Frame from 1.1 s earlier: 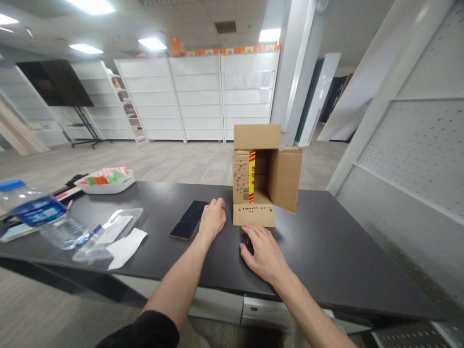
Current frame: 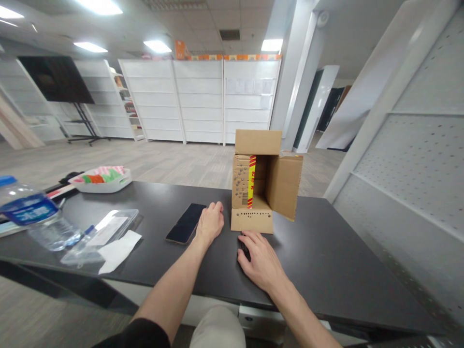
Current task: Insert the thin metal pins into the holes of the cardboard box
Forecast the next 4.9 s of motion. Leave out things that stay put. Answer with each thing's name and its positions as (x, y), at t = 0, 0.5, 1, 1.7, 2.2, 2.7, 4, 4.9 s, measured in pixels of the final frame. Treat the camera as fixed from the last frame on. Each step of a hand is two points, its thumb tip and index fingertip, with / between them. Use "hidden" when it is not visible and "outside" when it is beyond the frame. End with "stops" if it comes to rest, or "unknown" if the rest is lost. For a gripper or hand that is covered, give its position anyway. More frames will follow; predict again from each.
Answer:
right hand: (243, 250)/(236, 240) (244, 251)/(238, 240) (244, 251)/(238, 239) (243, 250)/(237, 240) (244, 250)/(238, 241) (244, 251)/(238, 242) (242, 246)/(236, 242) (252, 223)/(246, 228)

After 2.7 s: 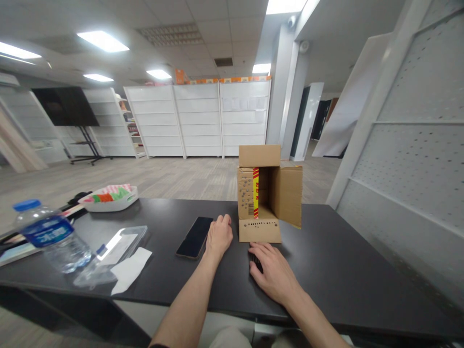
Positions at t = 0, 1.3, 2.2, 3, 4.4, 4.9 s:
thin metal pin: hidden hidden (257, 233) (252, 219) (248, 224) (247, 225)
right hand: (254, 262)/(247, 254) (252, 257)/(246, 253) (260, 233)/(254, 239) (258, 217)/(252, 219) (251, 224)/(247, 225) (251, 224)/(247, 226)

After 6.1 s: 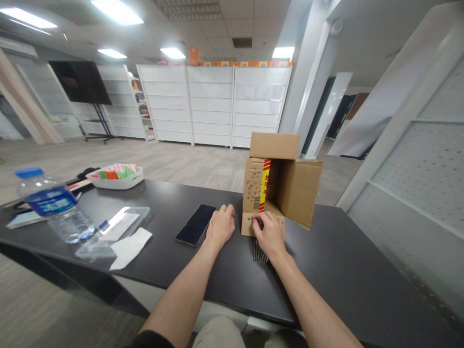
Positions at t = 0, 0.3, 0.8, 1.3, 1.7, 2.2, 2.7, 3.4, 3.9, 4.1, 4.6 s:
right hand: (256, 220)/(253, 221) (257, 220)/(254, 221) (258, 223)/(255, 224) (259, 248)/(256, 243) (256, 260)/(253, 249) (256, 261)/(254, 248) (257, 260)/(253, 248) (255, 257)/(253, 250) (254, 253)/(253, 251) (255, 249)/(253, 249) (258, 240)/(255, 245)

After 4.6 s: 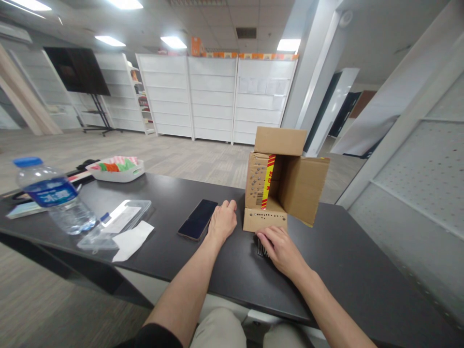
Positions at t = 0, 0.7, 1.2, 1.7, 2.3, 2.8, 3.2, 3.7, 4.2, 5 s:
thin metal pin: (256, 233) (261, 212) (261, 212) (260, 211) (258, 213) (256, 213) (256, 213) (256, 214) (257, 214) hidden
right hand: (259, 236)/(256, 240) (266, 210)/(261, 212) (266, 210)/(260, 212) (264, 211)/(259, 214) (260, 213)/(257, 215) (259, 213)/(257, 215) (258, 213)/(257, 216) (259, 214)/(257, 216) (260, 214)/(258, 217) (264, 234)/(255, 227)

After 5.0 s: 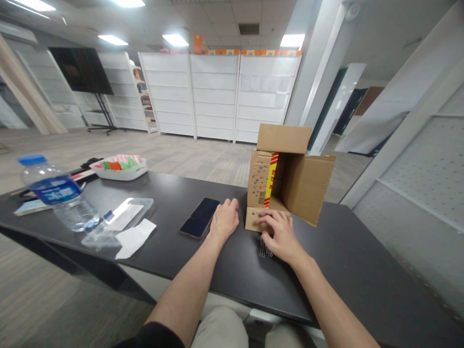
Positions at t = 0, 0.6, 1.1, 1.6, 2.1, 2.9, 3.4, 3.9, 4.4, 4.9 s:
thin metal pin: hidden hidden hidden hidden hidden (244, 232) (246, 239) (247, 241) (260, 220) (269, 212)
right hand: (267, 233)/(257, 226) (267, 240)/(255, 231) (267, 241)/(253, 233) (265, 245)/(254, 240) (260, 244)/(252, 246) (256, 237)/(250, 237) (255, 238)/(248, 238) (253, 241)/(248, 243) (260, 222)/(261, 224) (270, 213)/(271, 208)

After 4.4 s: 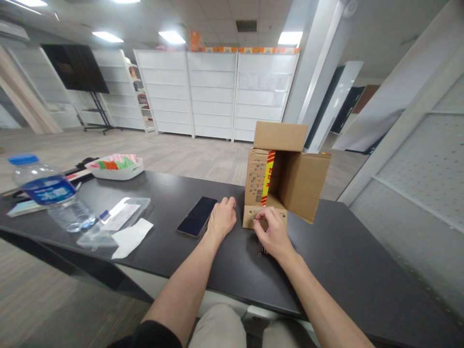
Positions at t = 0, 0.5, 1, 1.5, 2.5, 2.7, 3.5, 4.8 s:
thin metal pin: (257, 218) (266, 210) (261, 208) stops
right hand: (257, 220)/(257, 222) (266, 211)/(267, 206) (264, 211)/(262, 209) (261, 213)/(259, 214) (262, 214)/(257, 215) (262, 215)/(258, 215) (264, 234)/(260, 229) (261, 255)/(256, 242)

